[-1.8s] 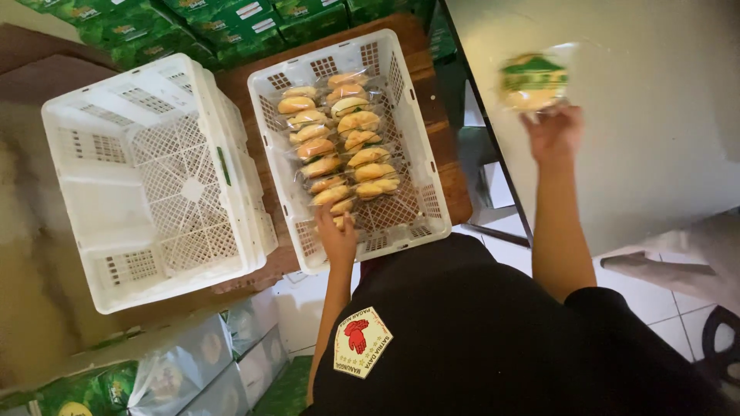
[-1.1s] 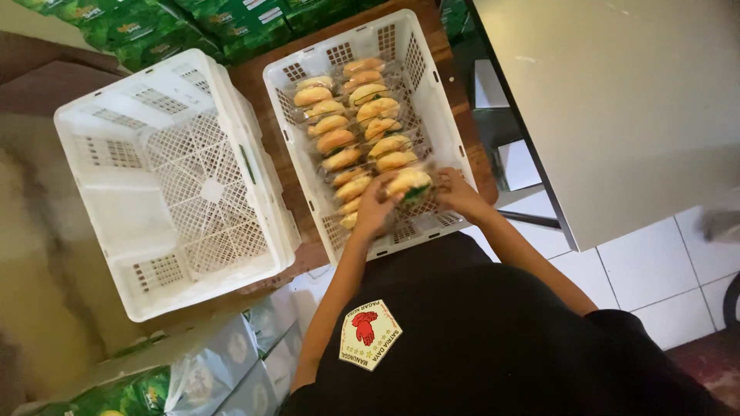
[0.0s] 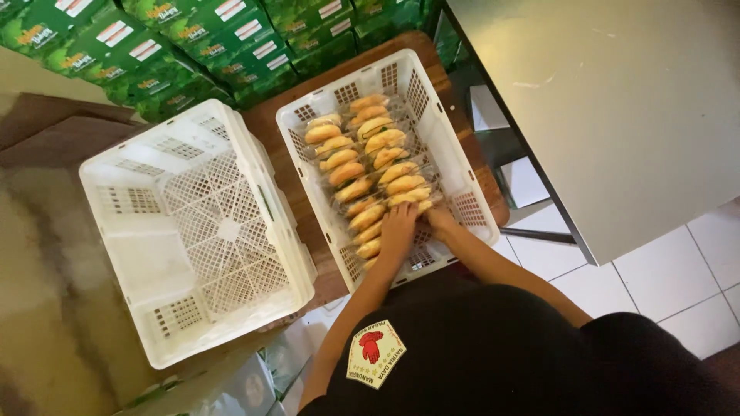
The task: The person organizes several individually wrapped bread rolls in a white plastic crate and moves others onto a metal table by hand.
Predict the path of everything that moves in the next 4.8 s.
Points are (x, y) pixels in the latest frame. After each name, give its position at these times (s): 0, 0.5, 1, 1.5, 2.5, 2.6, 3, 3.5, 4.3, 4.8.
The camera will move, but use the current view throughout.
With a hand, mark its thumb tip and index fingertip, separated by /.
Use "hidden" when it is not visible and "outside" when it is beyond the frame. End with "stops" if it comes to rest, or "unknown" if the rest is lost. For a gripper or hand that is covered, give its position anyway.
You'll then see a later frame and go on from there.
wrapped bread roll with green label: (416, 206) (432, 205) (447, 197) hidden hidden hidden (443, 203) stops
left hand: (412, 217)/(415, 201) (416, 224)/(420, 200) (427, 212)/(419, 198) (445, 182)/(422, 161) (440, 175)/(420, 158) (441, 178)/(420, 160) (440, 217)/(427, 188) (429, 220)/(424, 199) (433, 217)/(429, 197) (431, 214)/(432, 198)
right hand: (415, 206)/(412, 200) (438, 217)/(441, 192) (480, 192)/(491, 166) (477, 197)/(474, 184) (477, 199)/(475, 188) (476, 198)/(475, 184) (473, 198)/(472, 189) stops

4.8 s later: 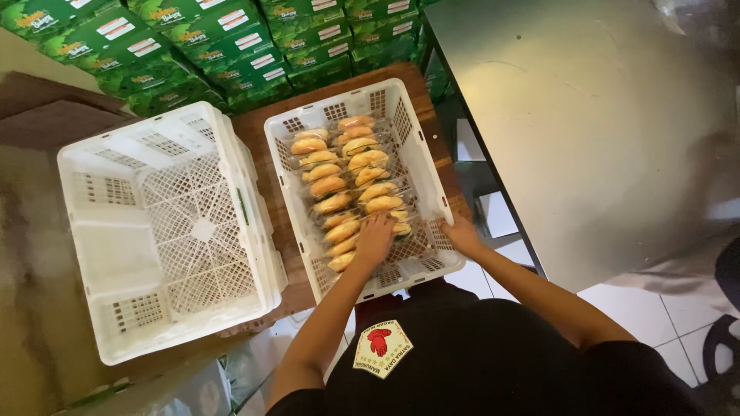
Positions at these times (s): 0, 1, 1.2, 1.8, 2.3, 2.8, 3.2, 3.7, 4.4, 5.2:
left hand: (395, 235)/(397, 219) (420, 210)/(400, 186) (422, 199)/(410, 175) (404, 140)/(397, 121) (399, 141)/(389, 119) (422, 156)/(414, 127) (408, 173)/(403, 143) (395, 156)/(394, 130) (419, 197)/(411, 176) (410, 253)/(413, 237)

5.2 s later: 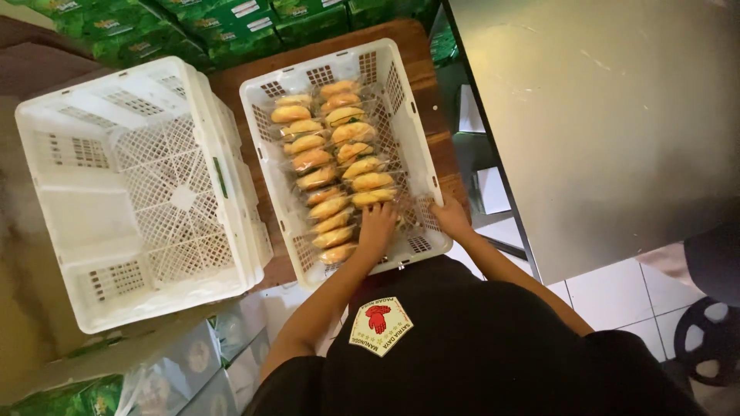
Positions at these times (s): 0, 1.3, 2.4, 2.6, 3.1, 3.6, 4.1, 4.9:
wrapped bread roll with green label: hidden hidden (668, 126) (668, 126) (668, 126) (675, 121) (542, 121) (384, 216)
left hand: (390, 221)/(394, 205) (318, 216)/(298, 200) (351, 219)/(349, 209) (353, 216)/(351, 208) (365, 210)/(354, 197) (365, 223)/(343, 208) (369, 223)/(355, 212) (351, 232)/(325, 214)
right hand: (429, 204)/(427, 199) (391, 195)/(382, 200) (379, 153)/(376, 157) (386, 168)/(384, 149) (585, 157)/(614, 136) (642, 116)/(673, 96) (550, 112)/(549, 103) (400, 200)/(395, 190)

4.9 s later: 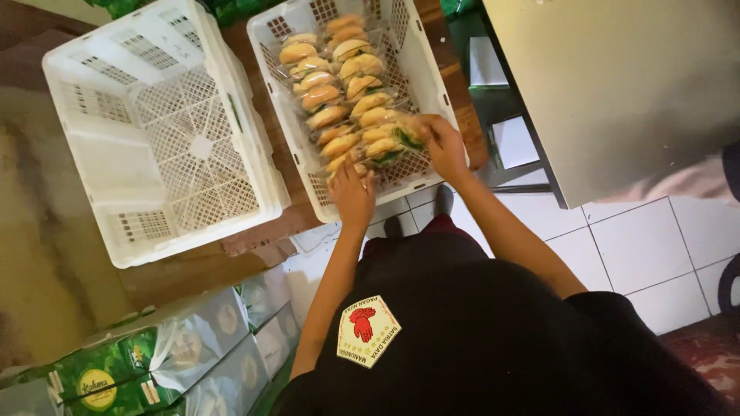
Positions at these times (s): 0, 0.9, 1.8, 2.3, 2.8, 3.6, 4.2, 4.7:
wrapped bread roll with green label: (409, 133) (394, 161) (384, 160) (385, 161) (382, 167) stops
left hand: (373, 170)/(346, 153) (371, 176)/(365, 179) (371, 176)/(365, 181) (370, 173)/(366, 180) (368, 175)/(363, 180) (358, 176)/(357, 180) (360, 181)/(360, 188) (341, 188)/(340, 188)
right hand: (423, 128)/(417, 119) (405, 177)/(404, 157) (394, 159)/(395, 156) (387, 155)/(377, 144) (379, 133)/(369, 114) (387, 166)/(389, 161) (380, 140)/(369, 124) (382, 146)/(373, 131)

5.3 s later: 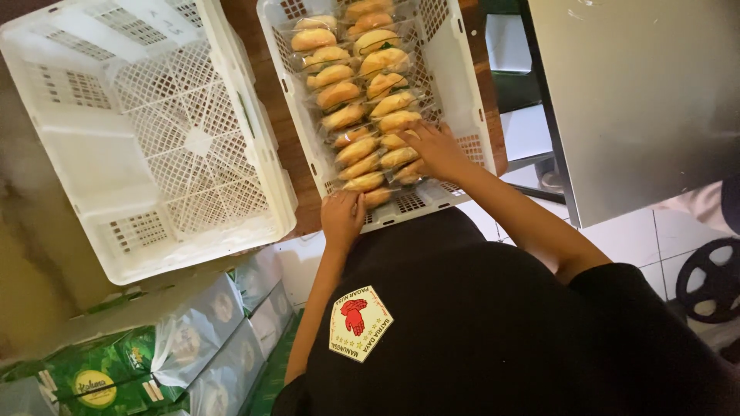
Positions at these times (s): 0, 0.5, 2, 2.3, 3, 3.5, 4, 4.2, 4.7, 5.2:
wrapped bread roll with green label: hidden hidden hidden hidden hidden hidden outside outside outside (691, 11)
right hand: (412, 172)/(398, 133) (412, 163)/(397, 146) (417, 172)/(394, 143) (406, 138)/(392, 111) (398, 111)/(377, 71) (381, 46)/(376, 31) (379, 41)/(374, 23) (384, 49)/(374, 18) outside (670, 26)/(731, 7)

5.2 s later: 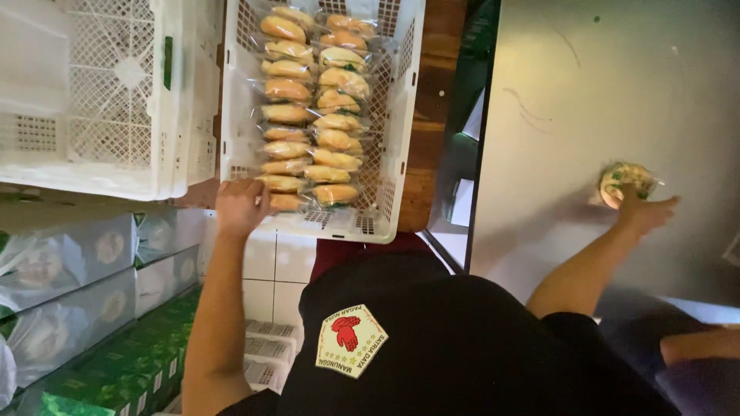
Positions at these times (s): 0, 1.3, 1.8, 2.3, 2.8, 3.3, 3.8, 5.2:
wrapped bread roll with green label: (335, 194) hidden (331, 179) (329, 179) (320, 185) stops
wrapped bread roll with green label: (626, 185) (318, 202) (301, 202) (297, 202) (309, 205) (309, 205) (309, 205) (301, 204)
left hand: (268, 188)/(263, 192) (319, 191)/(333, 172) (311, 182)/(324, 174) (308, 175)/(320, 170) (246, 152)/(249, 143) (225, 158)/(226, 147) (224, 153)/(194, 114) (226, 158)/(198, 116)
right hand: (626, 189)/(682, 200) (344, 212)/(338, 192) (325, 208)/(302, 191) (313, 201)/(308, 196) (341, 190)/(349, 187) (353, 165)/(369, 168) (344, 148)/(340, 144) (301, 204)/(325, 212)

